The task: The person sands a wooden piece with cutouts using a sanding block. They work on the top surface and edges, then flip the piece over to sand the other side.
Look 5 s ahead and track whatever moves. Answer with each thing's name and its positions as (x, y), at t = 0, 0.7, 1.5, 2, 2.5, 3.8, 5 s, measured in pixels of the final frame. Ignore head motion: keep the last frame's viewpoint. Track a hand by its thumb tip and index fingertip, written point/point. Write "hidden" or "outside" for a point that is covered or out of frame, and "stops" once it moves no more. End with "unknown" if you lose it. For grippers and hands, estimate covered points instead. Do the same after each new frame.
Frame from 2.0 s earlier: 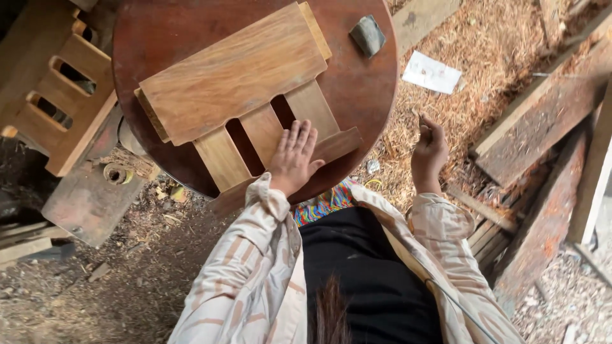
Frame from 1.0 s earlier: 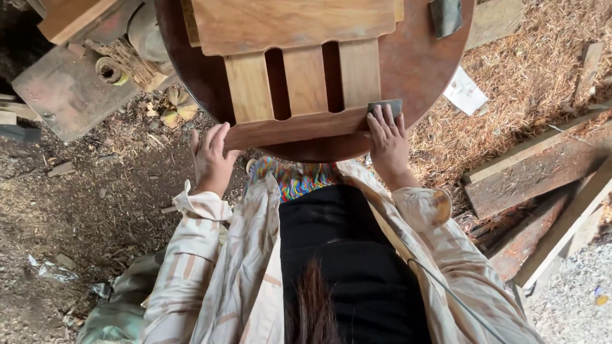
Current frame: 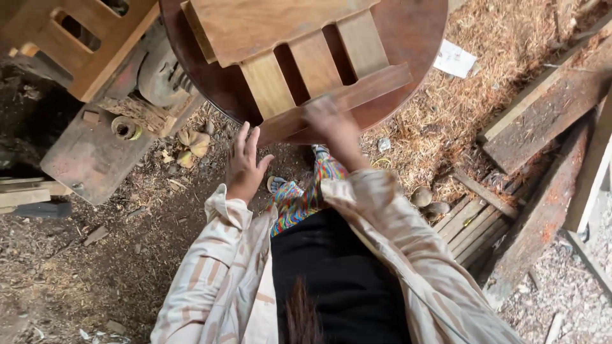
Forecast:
slatted wooden piece with cutouts: (301, 43) (322, 41) outside outside (318, 47) (308, 42) (311, 40)
dark gray folded sandpaper: (321, 103) (432, 83) (429, 64) (400, 55) (450, 51) (406, 76) (363, 36)
left hand: (273, 158)/(257, 129) (292, 150)/(285, 118) outside outside/(171, 22) (273, 124)/(263, 136) (289, 78)/(259, 55) (289, 38)/(260, 14)
right hand: (322, 121)/(306, 114) (455, 82)/(438, 78) (445, 58)/(437, 58) (416, 43)/(404, 44) (462, 39)/(456, 38) (396, 95)/(391, 82) (354, 59)/(348, 42)

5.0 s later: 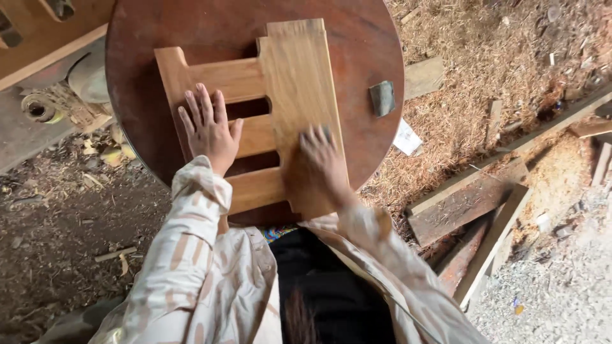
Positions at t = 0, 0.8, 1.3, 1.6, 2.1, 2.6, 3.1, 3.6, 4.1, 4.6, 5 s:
slatted wooden piece with cutouts: (263, 129) (255, 129) (257, 130) (256, 132) (255, 131) (261, 134) (260, 131) (258, 130) (253, 133) stops
dark gray folded sandpaper: (316, 137) (298, 111) (285, 84) (275, 63) (269, 57) (321, 93) (320, 88) (222, 81) (263, 73) (265, 77) (276, 77)
left hand: (240, 122)/(216, 93) (236, 108)/(215, 74) (235, 109)/(216, 74) (234, 110)/(215, 75) (233, 109)/(212, 74) (291, 115)/(284, 82) (264, 104)/(243, 70) (176, 113)/(153, 100) (176, 112)/(159, 97) stops
right hand: (302, 153)/(301, 137) (286, 126)/(282, 110) (272, 99)/(266, 81) (266, 85)/(261, 69) (259, 77)/(253, 61) (306, 115)/(309, 93) (306, 106)/(308, 88) (221, 101)/(203, 83) (242, 93)/(237, 78) (249, 91)/(246, 79) (256, 83)/(251, 75)

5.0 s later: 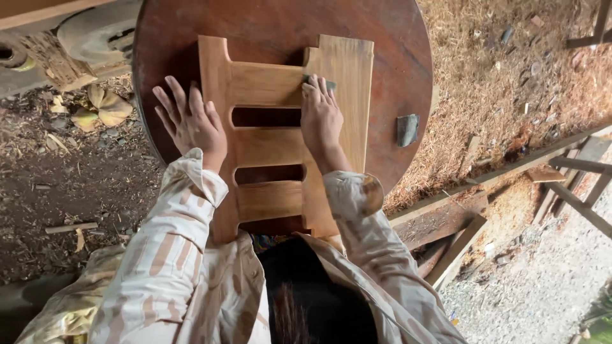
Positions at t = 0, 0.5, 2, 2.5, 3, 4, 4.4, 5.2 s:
dark gray folded sandpaper: (320, 86) (303, 78) (254, 136) (271, 127) (300, 131) (306, 152) (312, 158) (353, 201)
left hand: (207, 101)/(191, 83) (202, 101)/(182, 79) (211, 148)/(174, 133) (209, 152)/(179, 134) (207, 152)/(178, 133) (205, 149)/(180, 133) (203, 151)/(179, 135) (323, 206)/(328, 175)
right hand: (299, 89)/(294, 78) (280, 95)/(277, 77) (242, 161)/(237, 145) (258, 145)/(248, 133) (279, 149)/(275, 136) (286, 167)/(281, 157) (296, 170)/(287, 161) (353, 186)/(367, 174)

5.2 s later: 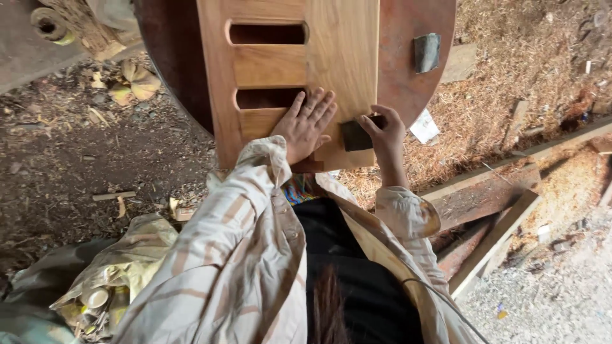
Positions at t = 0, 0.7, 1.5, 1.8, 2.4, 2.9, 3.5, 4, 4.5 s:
dark gray folded sandpaper: (360, 134) (314, 127) (301, 137) (328, 134) (258, 120) (286, 110) (277, 131) (276, 135) (322, 129)
left hand: (326, 138)/(330, 102) (219, 138)/(186, 98) (217, 161)/(222, 159) (216, 160)/(219, 162) (215, 166)/(217, 166) (219, 163)/(215, 163) (217, 165)/(217, 162) (213, 164)/(219, 162) (210, 164)/(221, 163)
right hand: (359, 114)/(374, 102) (262, 148)/(294, 117) (261, 138)/(270, 123) (313, 131)/(316, 117) (236, 126)/(237, 115) (253, 115)/(257, 100) (254, 131)/(255, 121) (244, 160)/(254, 135) (291, 129)/(295, 115)

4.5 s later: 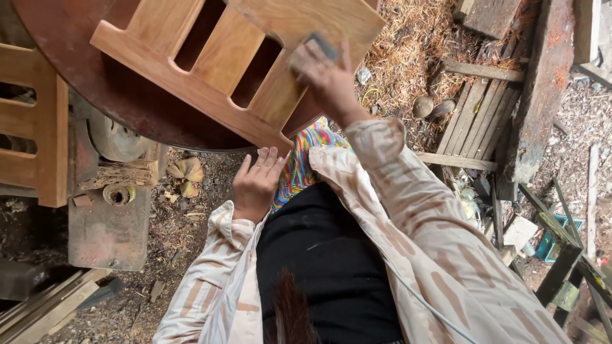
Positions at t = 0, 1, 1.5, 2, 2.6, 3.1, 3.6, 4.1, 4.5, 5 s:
slatted wooden piece with cutouts: (239, 43) (237, 39) (247, 28) (246, 32) (245, 35) (244, 34) (240, 37) (245, 28) (247, 27) (244, 22)
dark gray folded sandpaper: (318, 50) (364, 35) (353, 8) (299, 15) (308, 12) outside (304, 11) outside outside outside
left hand: (278, 167)/(283, 159) (325, 104)/(288, 73) (305, 65)/(261, 53) (250, 85)/(209, 93) (250, 87)/(206, 90) (245, 97)/(204, 88) (247, 99)/(205, 90) (251, 96)/(207, 84) (253, 88)/(214, 78) (343, 60)/(327, 53)
right hand: (297, 79)/(288, 65) (376, 9)/(369, 12) outside (296, 39)/(284, 37) (298, 43)/(285, 42) (287, 34)/(279, 36) (299, 44)/(284, 47) (286, 13)/(276, 23) outside outside

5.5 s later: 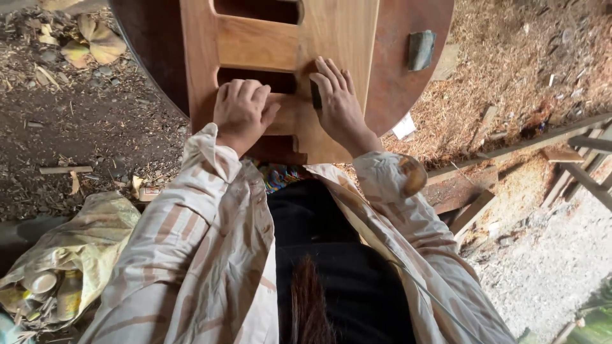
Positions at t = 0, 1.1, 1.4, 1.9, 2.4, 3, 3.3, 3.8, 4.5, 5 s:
slatted wooden piece with cutouts: (279, 48) (275, 39) (275, 39) (275, 39) (273, 49) (271, 49) (267, 49) (263, 53) (258, 50) (257, 55)
dark gray folded sandpaper: (317, 94) (318, 83) (316, 75) (315, 85) (307, 87) (294, 82) (288, 83) (297, 84) (291, 79) (293, 90)
left hand: (281, 105)/(269, 92) (328, 76)/(321, 72) (328, 78)/(322, 72) (298, 90)/(297, 86) (255, 71)/(227, 31) stops
right hand: (321, 102)/(311, 75) (330, 81)/(325, 75) (334, 81)/(316, 67) (301, 96)/(313, 61) (307, 97)/(310, 82) (299, 82)/(301, 88) (297, 82)/(299, 89) (302, 84)/(305, 87) (300, 79)/(301, 83) (290, 88)/(297, 90)

